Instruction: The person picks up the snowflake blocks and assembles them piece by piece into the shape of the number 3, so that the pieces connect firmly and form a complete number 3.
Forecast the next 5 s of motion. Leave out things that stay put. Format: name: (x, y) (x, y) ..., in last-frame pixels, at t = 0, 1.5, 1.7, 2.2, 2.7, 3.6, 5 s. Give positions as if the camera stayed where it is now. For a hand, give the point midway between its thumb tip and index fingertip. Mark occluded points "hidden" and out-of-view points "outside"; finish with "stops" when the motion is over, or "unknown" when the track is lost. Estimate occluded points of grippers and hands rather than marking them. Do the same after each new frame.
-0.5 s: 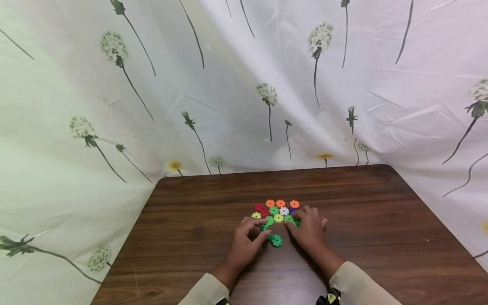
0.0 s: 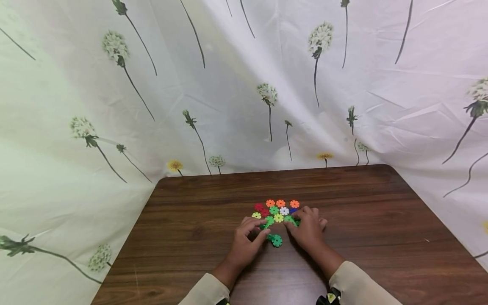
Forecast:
green snowflake block: (288, 219) (289, 218) (288, 215) (285, 213) (279, 216) (273, 219) (268, 224)
right hand: (277, 220) (277, 217) (277, 214) (274, 213) (270, 216) (264, 220) (261, 221)

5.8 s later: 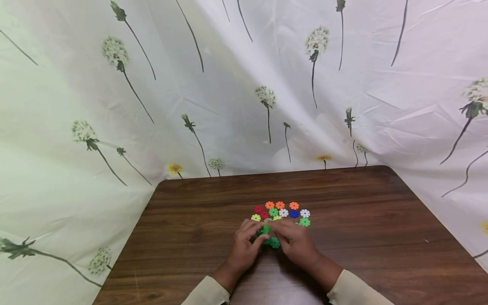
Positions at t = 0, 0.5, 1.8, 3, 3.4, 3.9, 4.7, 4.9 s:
right hand: (259, 225) (261, 222) (277, 221) (283, 228) (283, 228) (283, 224) (279, 221) (279, 220)

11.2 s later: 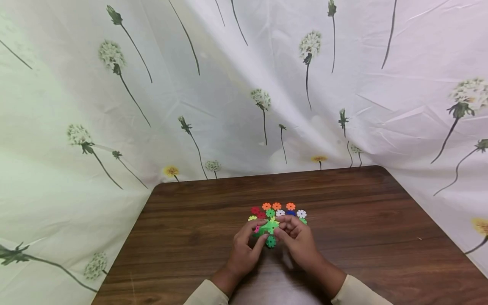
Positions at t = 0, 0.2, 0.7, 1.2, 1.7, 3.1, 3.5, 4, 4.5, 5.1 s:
right hand: (266, 225) (266, 228) (265, 226) (273, 219) (282, 214) (289, 219) (286, 218) (277, 222) (273, 225) (265, 239)

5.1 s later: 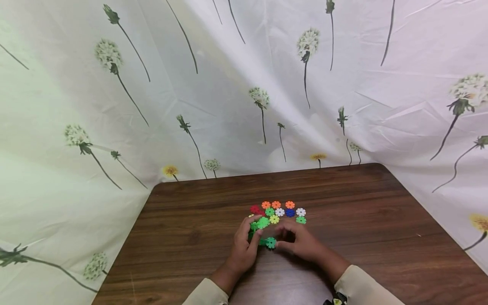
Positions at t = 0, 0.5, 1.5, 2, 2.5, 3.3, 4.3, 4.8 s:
green snowflake block: (301, 220) (301, 220) (301, 220) (298, 224) (279, 235) (277, 236) (274, 237) (271, 236)
right hand: (264, 238) (261, 244) (290, 221) (287, 225) (268, 237) (266, 239) (265, 238) (262, 238)

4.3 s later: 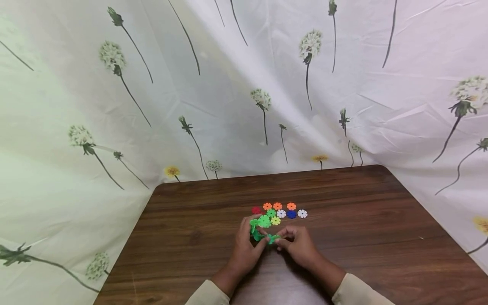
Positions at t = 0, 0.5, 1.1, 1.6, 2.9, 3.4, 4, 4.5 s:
green snowflake block: (275, 238) (273, 238) (268, 236) (265, 237) stops
left hand: (256, 225) (255, 218) (250, 217) stops
right hand: (266, 239) (264, 239) (264, 228) (256, 222) (260, 225) (260, 217) stops

